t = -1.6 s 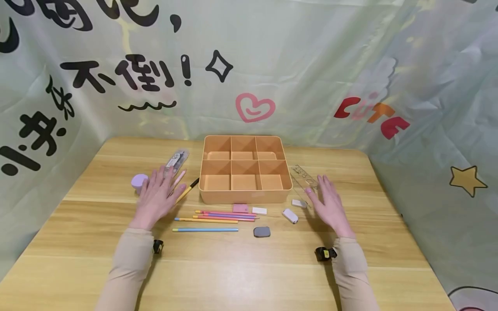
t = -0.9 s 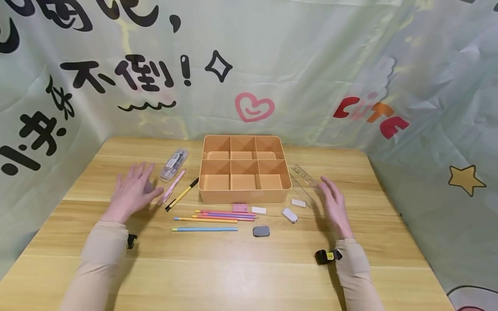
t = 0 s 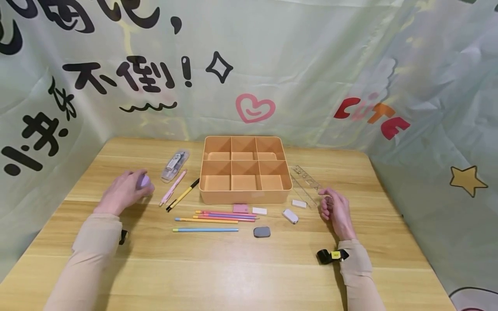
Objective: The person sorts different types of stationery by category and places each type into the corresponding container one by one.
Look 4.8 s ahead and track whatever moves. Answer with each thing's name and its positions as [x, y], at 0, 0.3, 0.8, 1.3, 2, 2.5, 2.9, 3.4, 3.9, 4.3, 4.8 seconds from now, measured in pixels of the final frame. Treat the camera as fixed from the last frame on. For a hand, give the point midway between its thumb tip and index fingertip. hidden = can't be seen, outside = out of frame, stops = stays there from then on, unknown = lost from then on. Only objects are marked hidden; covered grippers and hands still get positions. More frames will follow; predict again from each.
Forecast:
purple pencil sharpener: [144, 181] [145, 181] [151, 178] [162, 168] [184, 160] [192, 156] [202, 149] [213, 144] [221, 150] [224, 154] [223, 155]
left hand: [151, 180] [150, 180] [156, 175] [167, 166] [187, 156] [196, 151] [207, 143] [220, 140] [228, 151] stops
right hand: [328, 192] [326, 192] [326, 193] [316, 189] [293, 171] [292, 172] [291, 175] stops

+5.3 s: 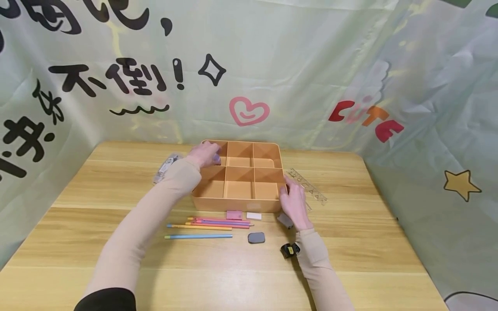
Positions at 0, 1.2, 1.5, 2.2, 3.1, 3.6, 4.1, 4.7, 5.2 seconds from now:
left hand: [224, 157] [179, 161] [176, 172] [167, 182] [170, 183] [169, 185] [162, 188] [154, 182] [156, 184]

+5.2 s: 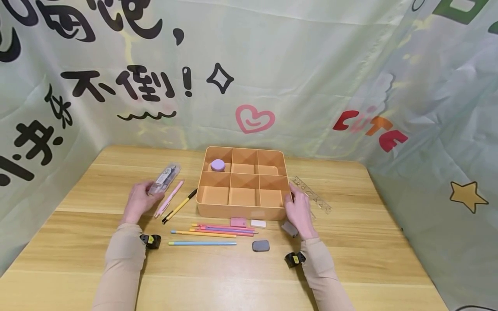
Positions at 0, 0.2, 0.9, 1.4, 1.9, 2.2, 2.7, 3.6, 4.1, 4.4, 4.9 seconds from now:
clear plastic compass case: [165, 179] [165, 179] [163, 177] [160, 177] [163, 168] [168, 165] [180, 165] [206, 183] [208, 188] [211, 189] [212, 193]
left hand: [161, 189] [161, 189] [154, 189] [149, 185] [149, 178] [152, 172] [163, 171] [191, 184] [202, 188] [207, 190] [209, 193]

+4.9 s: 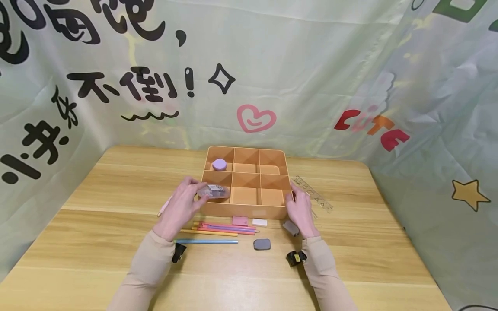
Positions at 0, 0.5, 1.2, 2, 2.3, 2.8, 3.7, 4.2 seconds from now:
right hand: [293, 187] [293, 187] [293, 187] [294, 187] [294, 187] [293, 187] [298, 192] [302, 193]

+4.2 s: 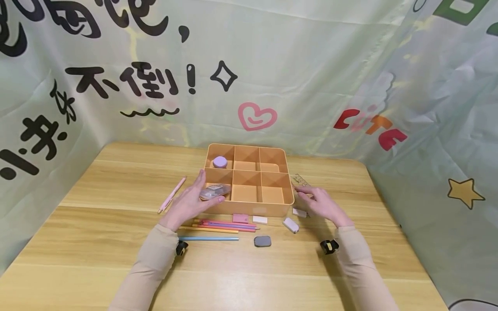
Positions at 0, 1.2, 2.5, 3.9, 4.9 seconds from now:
clear stencil ruler: [303, 181] [308, 187] [308, 187] [315, 174] [299, 161]
right hand: [302, 191] [324, 204] [323, 208] [336, 179] [319, 165]

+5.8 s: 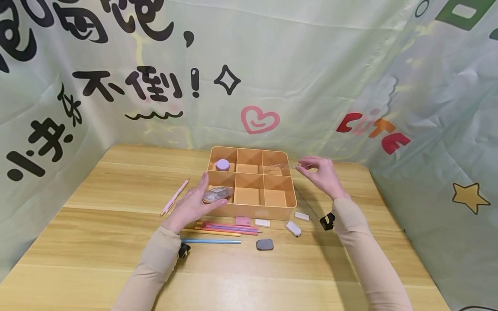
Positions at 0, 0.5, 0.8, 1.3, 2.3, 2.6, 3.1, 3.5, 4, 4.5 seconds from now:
right hand: [301, 165] [298, 166] [296, 167] [297, 165] [318, 206] [319, 209] [318, 212] stops

